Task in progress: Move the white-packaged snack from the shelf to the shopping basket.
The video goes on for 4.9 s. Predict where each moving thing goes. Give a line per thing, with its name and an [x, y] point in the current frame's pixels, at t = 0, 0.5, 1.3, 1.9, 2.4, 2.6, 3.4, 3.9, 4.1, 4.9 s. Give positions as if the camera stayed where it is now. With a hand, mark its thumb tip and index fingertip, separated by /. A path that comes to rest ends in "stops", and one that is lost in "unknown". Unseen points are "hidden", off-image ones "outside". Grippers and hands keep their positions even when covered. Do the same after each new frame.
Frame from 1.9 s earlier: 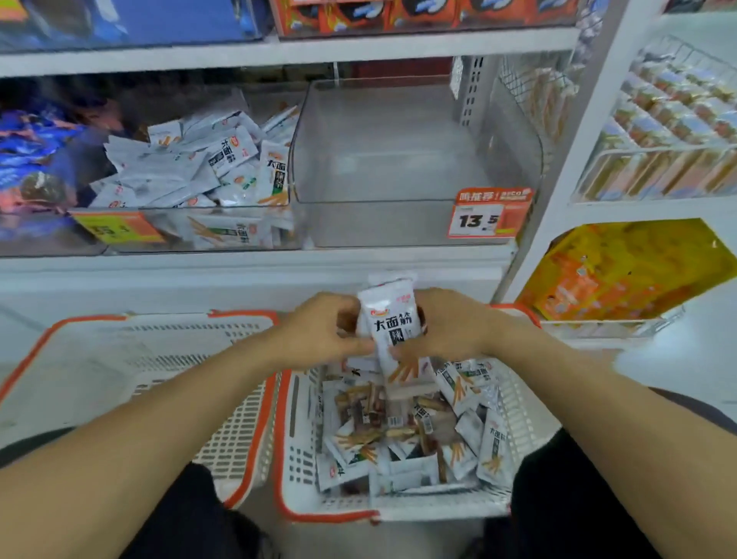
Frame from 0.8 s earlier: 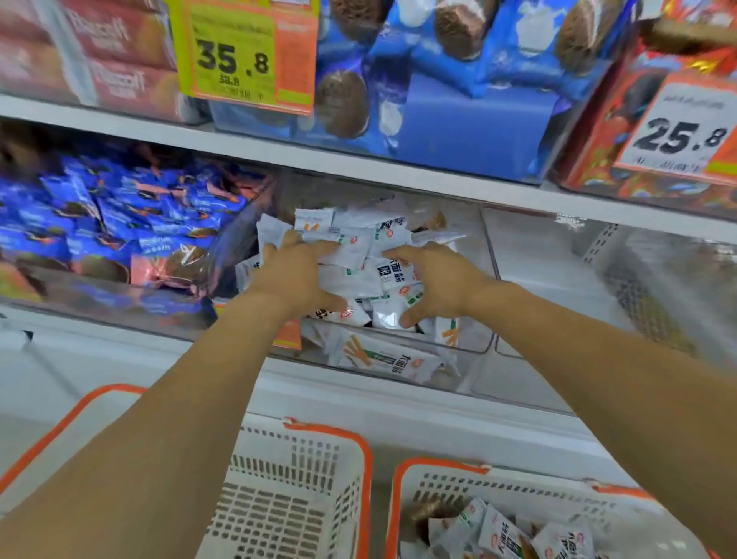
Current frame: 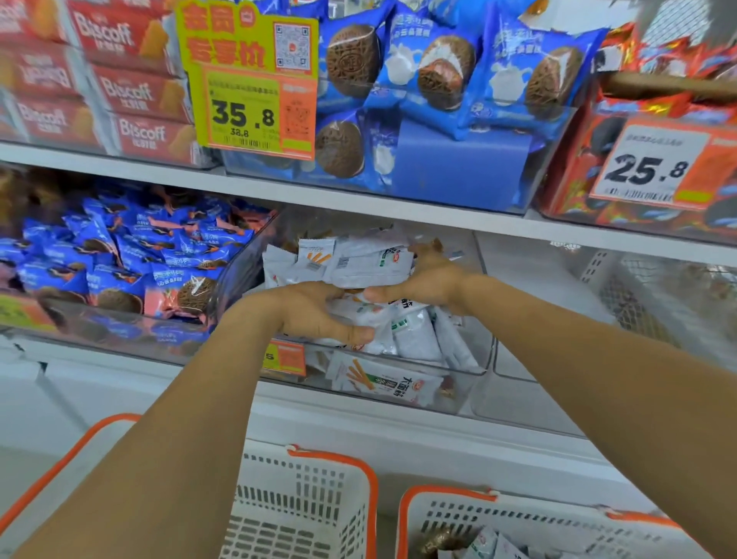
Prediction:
bunch of white snack packets: [366, 288] [357, 300] [359, 302] [387, 285] [568, 457] [590, 557] hidden hidden hidden hidden
bunch of white snack packets: hidden hidden hidden hidden [389, 309] [389, 309] [389, 309] [365, 310] [381, 306] [392, 317]
left hand: [377, 334]/[351, 292] [349, 324]/[317, 301] [349, 321]/[333, 292] [368, 284]/[352, 256] [524, 438]/[499, 396] [561, 557]/[527, 511] [348, 330]/[330, 313] [339, 321]/[321, 291] [343, 318]/[323, 297] [369, 331]/[376, 300]
right hand: [370, 303]/[375, 272] [345, 291]/[369, 276] [370, 334]/[358, 290] [405, 296]/[404, 246] [582, 476]/[574, 397] outside/[601, 529] [440, 321]/[439, 300] [396, 349]/[385, 284] [408, 311]/[411, 267] [394, 328]/[428, 300]

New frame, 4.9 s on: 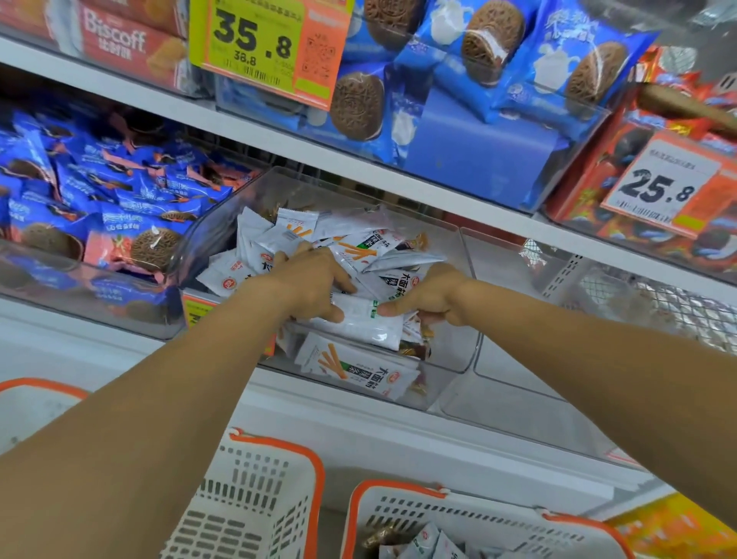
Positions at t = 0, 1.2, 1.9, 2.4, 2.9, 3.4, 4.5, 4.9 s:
bunch of white snack packets: [371, 305] [360, 291] [363, 293] [367, 292] [365, 294] [365, 293] [523, 472] outside
left hand: [347, 316]/[357, 285] [337, 292]/[330, 273] [338, 296]/[335, 280] [343, 300]/[335, 287] [342, 301]/[333, 288] [346, 307]/[335, 289] [622, 549]/[554, 445] outside
right hand: [375, 316]/[408, 293] [366, 290]/[395, 283] [372, 311]/[377, 313] [377, 302]/[382, 309] [362, 297]/[367, 305] [348, 305]/[353, 301] [627, 536]/[570, 478] outside/[557, 541]

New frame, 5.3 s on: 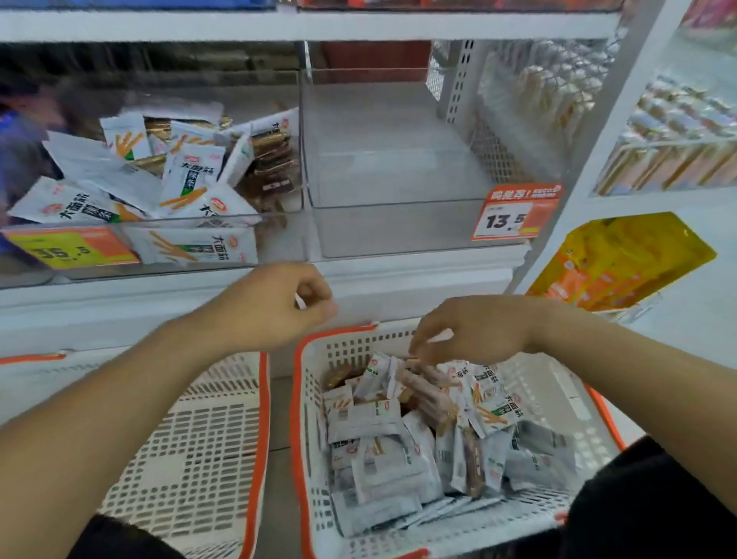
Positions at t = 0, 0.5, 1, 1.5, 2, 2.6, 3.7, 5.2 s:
bunch of white snack packets: [167, 173] [167, 173] [165, 168] [157, 182] [156, 175] [167, 168] [397, 396] hidden
bunch of brown and white snack packets: hidden hidden hidden hidden hidden hidden [218, 202] [200, 200]
left hand: [337, 304]/[332, 303] [163, 196]/[120, 151] [161, 211]/[130, 167] [143, 200]/[85, 154] [160, 202]/[147, 176] [157, 204]/[149, 163] [374, 352]/[379, 318] [209, 216]/[188, 220]
right hand: [411, 351]/[406, 351] [171, 180]/[183, 126] [185, 211]/[183, 119] [177, 205]/[167, 136] [172, 207]/[151, 145] [180, 207]/[165, 121] [402, 355]/[404, 298] [207, 224]/[241, 228]

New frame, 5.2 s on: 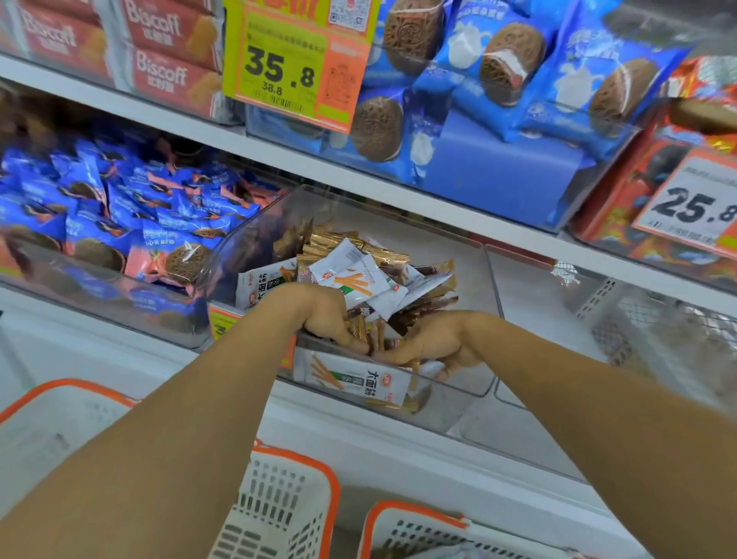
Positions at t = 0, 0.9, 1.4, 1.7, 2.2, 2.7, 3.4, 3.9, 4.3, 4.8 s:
bunch of brown and white snack packets: [374, 334] [429, 278] outside outside outside hidden hidden hidden hidden hidden
bunch of white and gold snack packets: [351, 271] [351, 271] [351, 271] [351, 271] [351, 271] [347, 292] [369, 312] [370, 311] [369, 312] [369, 305]
left hand: [370, 348]/[337, 335] [424, 299]/[407, 277] outside/[603, 512] outside [457, 376]/[455, 382] [330, 305]/[313, 261] [354, 321]/[357, 259] [354, 332]/[352, 290] [350, 328]/[346, 269] [356, 318]/[367, 285]
right hand: [371, 360]/[388, 368] [415, 302]/[433, 264] outside/[644, 496] outside [567, 470]/[561, 394] [352, 315]/[358, 251] [365, 330]/[370, 283] [371, 353]/[367, 315] [368, 359]/[364, 324] [369, 346]/[369, 314]

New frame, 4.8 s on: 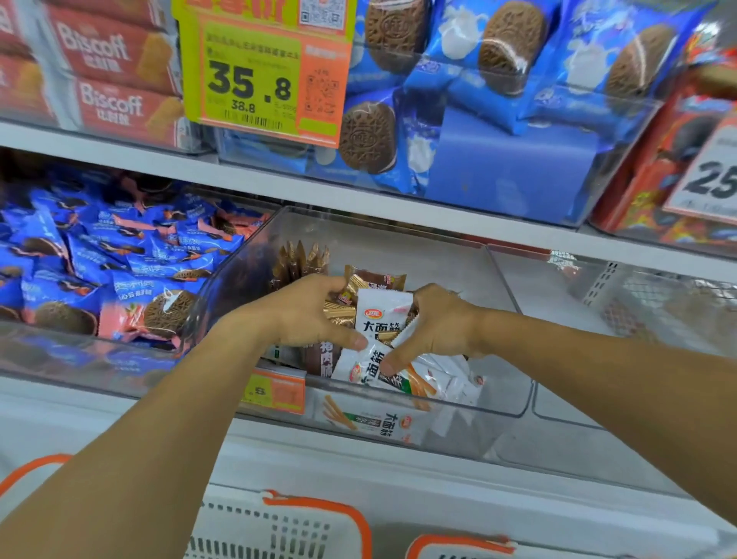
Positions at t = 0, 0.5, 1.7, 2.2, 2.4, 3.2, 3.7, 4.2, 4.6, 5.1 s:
bunch of white and gold snack packets: [378, 328] [450, 313] outside hidden hidden hidden hidden hidden hidden hidden
bunch of brown and white snack packets: hidden hidden [327, 311] [327, 311] [315, 279] [354, 324] [370, 351] [352, 352] [352, 335] [394, 312]
left hand: [367, 346]/[372, 306] [444, 322]/[442, 262] [401, 351]/[380, 340] [344, 335]/[290, 268] [329, 310]/[275, 262] [335, 355]/[317, 293] [335, 377]/[344, 327] [334, 371]/[325, 333] [317, 326]/[321, 303] [382, 292]/[389, 243]
right hand: [385, 375]/[379, 338] [444, 339]/[440, 272] [549, 417]/[540, 404] [361, 318]/[360, 243] [323, 305]/[317, 225] [371, 340]/[346, 301] [396, 401]/[364, 319] [374, 400]/[344, 329] [366, 350]/[350, 307] [432, 346]/[436, 287]

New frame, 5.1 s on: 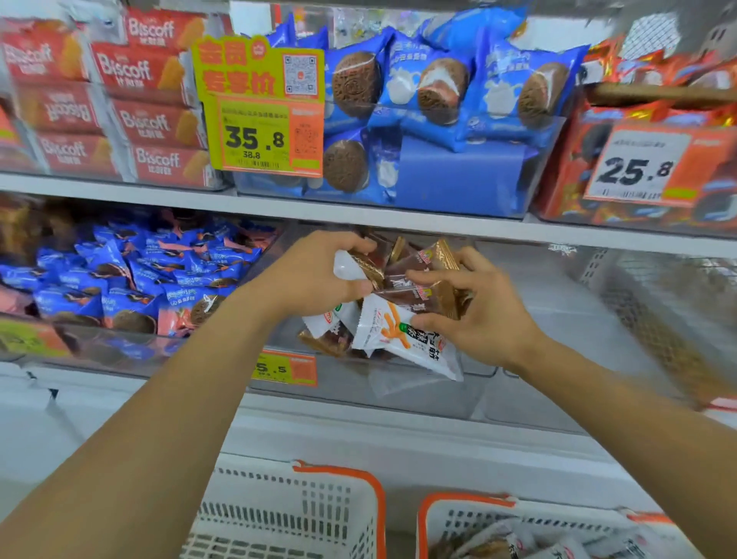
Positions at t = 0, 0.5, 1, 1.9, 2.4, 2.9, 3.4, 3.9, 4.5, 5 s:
bunch of brown and white snack packets: [391, 302] [504, 430] outside hidden hidden hidden hidden hidden hidden hidden
bunch of brown snack packets: [423, 318] [423, 318] [423, 318] [395, 315] [390, 328] [401, 345] [387, 332] [382, 322] [376, 305] [468, 324]
left hand: [370, 283]/[375, 244] [545, 435]/[539, 369] outside [376, 355]/[364, 316] [364, 343]/[350, 276] [385, 347]/[375, 324] [363, 318]/[352, 319] [365, 359]/[358, 315] [350, 311]/[349, 292] [433, 324]/[451, 282]
right hand: [412, 323]/[410, 275] [623, 503]/[615, 435] outside [430, 351]/[396, 282] [396, 347]/[366, 302] [439, 391]/[388, 313] [402, 359]/[383, 303] [407, 341]/[380, 306] [382, 322]/[370, 291] [510, 346]/[505, 302]

